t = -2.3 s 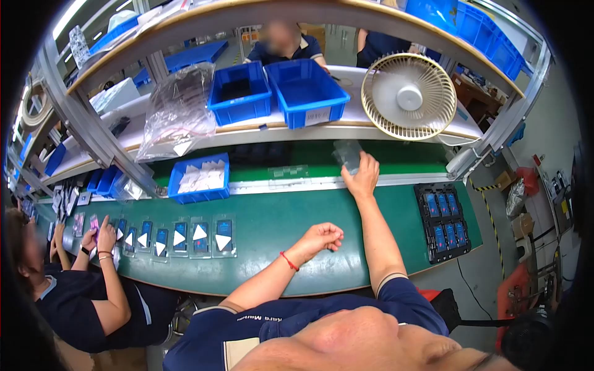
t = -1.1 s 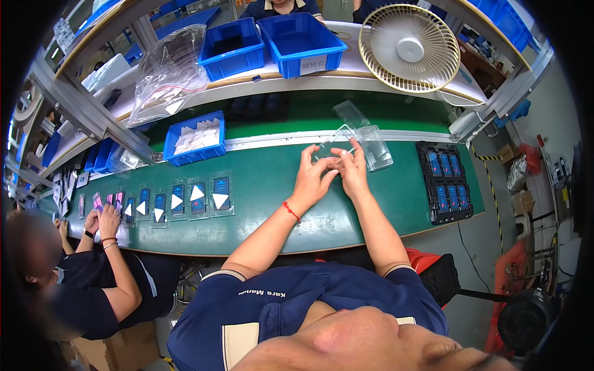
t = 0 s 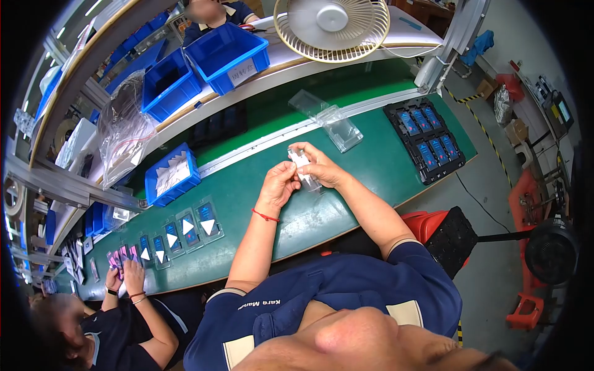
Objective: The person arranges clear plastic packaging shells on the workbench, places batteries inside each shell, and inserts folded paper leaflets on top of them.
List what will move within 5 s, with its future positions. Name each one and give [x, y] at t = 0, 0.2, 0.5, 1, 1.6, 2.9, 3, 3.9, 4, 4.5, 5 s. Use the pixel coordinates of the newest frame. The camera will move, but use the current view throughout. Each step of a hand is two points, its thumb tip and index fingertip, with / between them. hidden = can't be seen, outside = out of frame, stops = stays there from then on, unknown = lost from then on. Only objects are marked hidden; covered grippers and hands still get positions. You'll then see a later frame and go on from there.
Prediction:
clear plastic shell: [303, 169] [287, 166] [277, 175] [267, 182] [262, 200] [262, 200] [262, 200] [262, 200] [262, 200] [246, 212] [259, 195]
clear plastic shell: [306, 169] [324, 154] [309, 167] [296, 166] [279, 171] [279, 171] [279, 171] [279, 171] [279, 171] [279, 181] [289, 192]
clear plastic shell: [340, 129] [340, 129] [340, 129] [342, 129] [330, 144] [328, 148] [321, 153] [313, 177] stops
clear plastic shell: [340, 129] [340, 129] [340, 129] [342, 129] [330, 144] [329, 148] [322, 153] [330, 157] [335, 155] [341, 161] [341, 161]
clear plastic shell: [340, 129] [340, 129] [340, 129] [342, 129] [320, 158] [377, 165] [377, 165] [377, 165] [377, 165] [375, 164] [357, 154]
clear plastic shell: [340, 129] [340, 129] [340, 129] [342, 129] [320, 158] [396, 157] [396, 157] [396, 157] [396, 157] [395, 153] [375, 145]
left hand: [291, 164]/[294, 168] [272, 159]/[274, 161] [261, 170]/[259, 177] [308, 185]/[299, 169] [314, 172]/[315, 172] [308, 167]/[306, 160] [302, 171]/[300, 167] [300, 166]/[301, 168] [299, 168]/[299, 169] [294, 199]/[279, 190] [283, 205]/[274, 198]
right hand: [298, 170]/[291, 145] [318, 146]/[312, 129] [306, 157]/[313, 131] [336, 136]/[353, 117] [319, 184]/[331, 153] [319, 159]/[335, 137] [307, 155]/[324, 131] [330, 163]/[328, 149] [333, 161]/[334, 148] [368, 186]/[385, 155] [363, 173]/[375, 146]

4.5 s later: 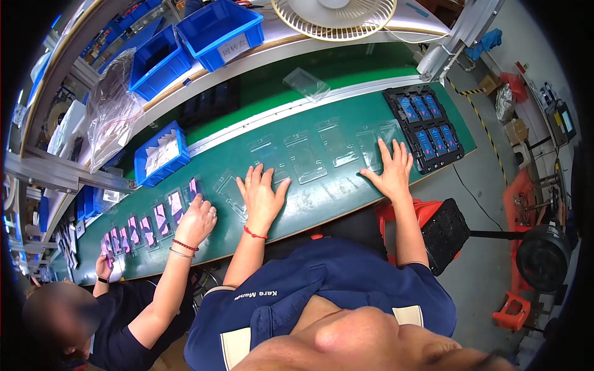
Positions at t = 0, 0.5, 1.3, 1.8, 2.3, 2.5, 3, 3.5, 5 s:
clear plastic shell: [234, 193] [246, 176] [241, 181] stops
clear plastic shell: [269, 161] [276, 173] stops
clear plastic shell: [371, 148] [354, 137] stops
clear plastic shell: [393, 139] [372, 129] stops
black and blue battery: [448, 137] [448, 137] [447, 137] [447, 132] [434, 134] [433, 135] [427, 134] [420, 133] [412, 101]
black and blue battery: [437, 140] [437, 140] [437, 140] [437, 140] [434, 139] [433, 139] [428, 136] [421, 133] [413, 100]
black and blue battery: [425, 144] [425, 144] [425, 144] [425, 144] [425, 144] [425, 144] [425, 144] [420, 135] [413, 100]
black and blue battery: [432, 106] [432, 106] [432, 106] [432, 106] [432, 106] [432, 106] [432, 106] [432, 106] [411, 101]
left hand: [284, 181]/[269, 171] [273, 187]/[264, 179] [278, 206]/[265, 185] [270, 203]/[263, 189] [269, 202]/[263, 193] [268, 202]/[263, 194] [266, 203]/[263, 196] [264, 206]/[261, 200] [272, 222]/[269, 219]
right hand: [362, 171]/[382, 140] [358, 158]/[371, 130] [439, 127]/[448, 130] [438, 128]/[449, 129] [419, 132]/[438, 131] [420, 131]/[441, 130] [412, 130]/[430, 133] [405, 133]/[424, 135] [401, 103]/[420, 99]

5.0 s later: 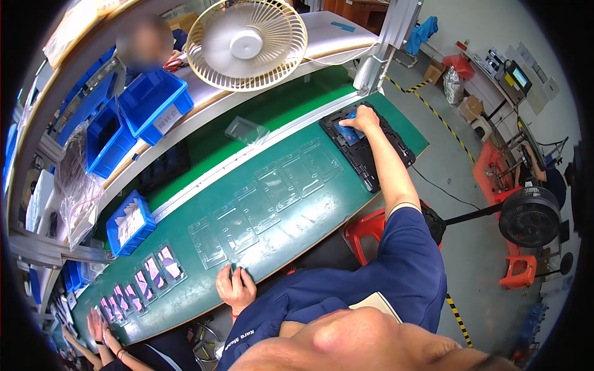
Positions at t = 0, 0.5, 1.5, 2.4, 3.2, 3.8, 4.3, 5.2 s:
black and blue battery: [352, 121] [351, 122] [338, 124] [232, 248] [211, 246] stops
black and blue battery: [352, 121] [350, 122] [337, 124] [214, 256] [209, 263] [236, 227] stops
black and blue battery: [352, 121] [351, 122] [338, 124] [218, 254] [202, 271] [227, 250] [263, 204] [253, 210]
black and blue battery: [352, 121] [351, 122] [339, 123] [215, 257] [200, 275] [219, 256] [228, 244] [270, 196]
black and blue battery: [352, 123] [351, 124] [339, 123] [214, 259] [198, 279] [215, 262] [219, 251] [251, 235]
black and blue battery: [347, 133] [347, 133] [339, 128] [205, 268] [189, 287] [203, 271] [205, 262] [229, 248]
left hand: [241, 272]/[237, 270] [240, 272]/[238, 271] [240, 273]/[237, 272] [228, 267]/[226, 254] [210, 277]/[205, 269] [226, 267]/[221, 256] [227, 258]/[223, 243] [253, 249]/[245, 236]
right hand: [341, 126]/[360, 116] [342, 125]/[359, 114] [327, 132]/[342, 113] [220, 258]/[213, 245] [205, 252]/[198, 231] [234, 232]/[230, 210] [257, 207]/[256, 189] [262, 210]/[266, 204]

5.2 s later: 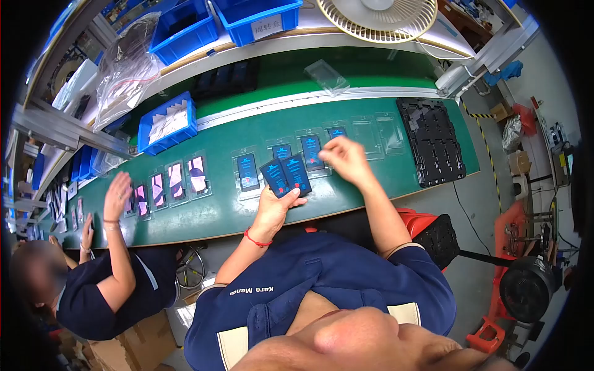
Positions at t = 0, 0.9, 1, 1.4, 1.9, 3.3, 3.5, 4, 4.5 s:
black and blue battery: [295, 175] [352, 146] stops
black and blue battery: [277, 178] [314, 175] [352, 143] [389, 133] [368, 134] [365, 140] stops
folded white paper leaflet: hidden hidden hidden hidden hidden [217, 154] [225, 175] [214, 183] [225, 176]
folded white paper leaflet: hidden hidden hidden hidden hidden [216, 155] [225, 177] [209, 190] [251, 173]
folded white paper leaflet: hidden hidden hidden hidden hidden [218, 155] [226, 176] [211, 189] [230, 184]
folded white paper leaflet: hidden hidden hidden hidden hidden [215, 156] [223, 177] [207, 191] [227, 185]
folded white paper leaflet: hidden hidden hidden hidden hidden [212, 157] [221, 178] [203, 192] [224, 185]
folded white paper leaflet: hidden hidden hidden hidden hidden [217, 155] [225, 177] [209, 190] [229, 184]
left hand: [298, 189]/[295, 173] [321, 189]/[323, 179] [314, 189]/[315, 179] [239, 168]/[238, 162] [162, 126]/[162, 117] [212, 160]/[210, 150] [222, 178]/[219, 169] [206, 192]/[203, 182] [229, 185]/[227, 173]
right hand: [320, 155]/[327, 151] [312, 176]/[314, 169] [347, 144]/[352, 140] [388, 136]/[393, 125] [369, 139]/[373, 129] [232, 155]/[233, 145] [217, 160]/[217, 158] [228, 178]/[218, 177] [250, 165]/[251, 159]

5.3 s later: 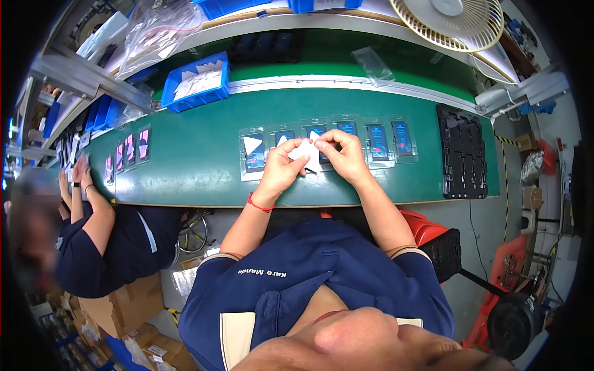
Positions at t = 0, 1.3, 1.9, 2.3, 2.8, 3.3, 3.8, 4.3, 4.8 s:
clear plastic shell: [253, 153] [253, 153] [253, 153] [199, 157] [164, 161] stops
clear plastic shell: [284, 147] [284, 147] [284, 147] [222, 149] [185, 154] [180, 151] stops
clear plastic shell: [316, 142] [316, 142] [316, 142] [250, 146] [204, 147] stops
clear plastic shell: [347, 137] [347, 137] [347, 137] [279, 141] [231, 138] stops
clear plastic shell: [378, 144] [378, 144] [378, 144] [311, 142] [260, 143] stops
clear plastic shell: [402, 139] [402, 139] [403, 139] [339, 133] [296, 134] stops
black and blue battery: [254, 153] [254, 153] [254, 153] [199, 156] [164, 161] stops
black and blue battery: [284, 144] [284, 144] [284, 144] [222, 149] [185, 154] [180, 151] stops
black and blue battery: [316, 140] [316, 140] [316, 140] [250, 146] [204, 147] stops
black and blue battery: [347, 134] [347, 134] [347, 134] [279, 141] [231, 138] stops
black and blue battery: [378, 143] [378, 143] [378, 143] [310, 142] [260, 143] stops
black and blue battery: [402, 138] [402, 138] [402, 138] [339, 133] [296, 134] stops
folded white paper leaflet: [251, 145] [251, 145] [251, 145] [195, 150] [162, 154] stops
folded white paper leaflet: [282, 141] [282, 141] [282, 141] [221, 145] [183, 150] stops
folded white paper leaflet: [315, 136] [315, 136] [315, 136] [249, 141] [202, 142] stops
folded white paper leaflet: [307, 150] [350, 140] [350, 140] [280, 137] [230, 134] stops
folded white paper leaflet: [305, 155] [384, 141] [384, 141] [313, 140] [260, 141] stops
folded white paper leaflet: [307, 157] [333, 175] [402, 142] [339, 134] [295, 135] stops
black plastic tray: [462, 151] [462, 151] [462, 151] [462, 151] [462, 151] [470, 153] [441, 262] [442, 262] hidden
left hand: [309, 155]/[310, 143] [334, 173]/[332, 134] [223, 100]/[213, 91] [232, 149]/[215, 135] [234, 161]/[223, 149] [275, 175]/[271, 165] [274, 172]/[266, 160] [274, 173]/[268, 163] [271, 239]/[266, 235]
right hand: [317, 144]/[318, 143] [360, 144]/[360, 147] [383, 161]/[398, 128] [312, 165]/[328, 125] [409, 139]/[433, 126] [460, 172]/[469, 166] [442, 244]/[448, 249] [429, 244]/[435, 249] [389, 158]/[397, 154]

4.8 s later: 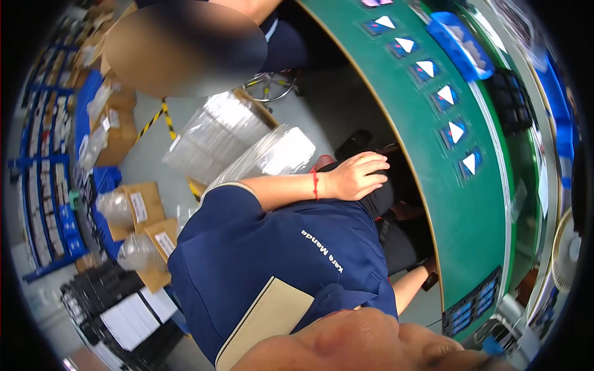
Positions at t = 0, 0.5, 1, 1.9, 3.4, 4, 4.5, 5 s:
stack of clear plastic shells: [295, 148] [295, 148] [298, 144] hidden [411, 182] [487, 215] [513, 174] [517, 187]
left hand: [379, 185]/[385, 177] [323, 137]/[315, 134] [272, 161]/[270, 143] [360, 134]/[365, 125] [411, 178]/[424, 159] [498, 208]/[501, 184] [489, 202]/[497, 192] [491, 203]/[491, 199]
right hand: [445, 244]/[449, 249] [409, 209]/[414, 206] [391, 206]/[395, 202] [384, 199]/[387, 194] [383, 223]/[391, 213] [476, 229]/[502, 227] [509, 179]/[522, 194] [512, 188]/[524, 205]

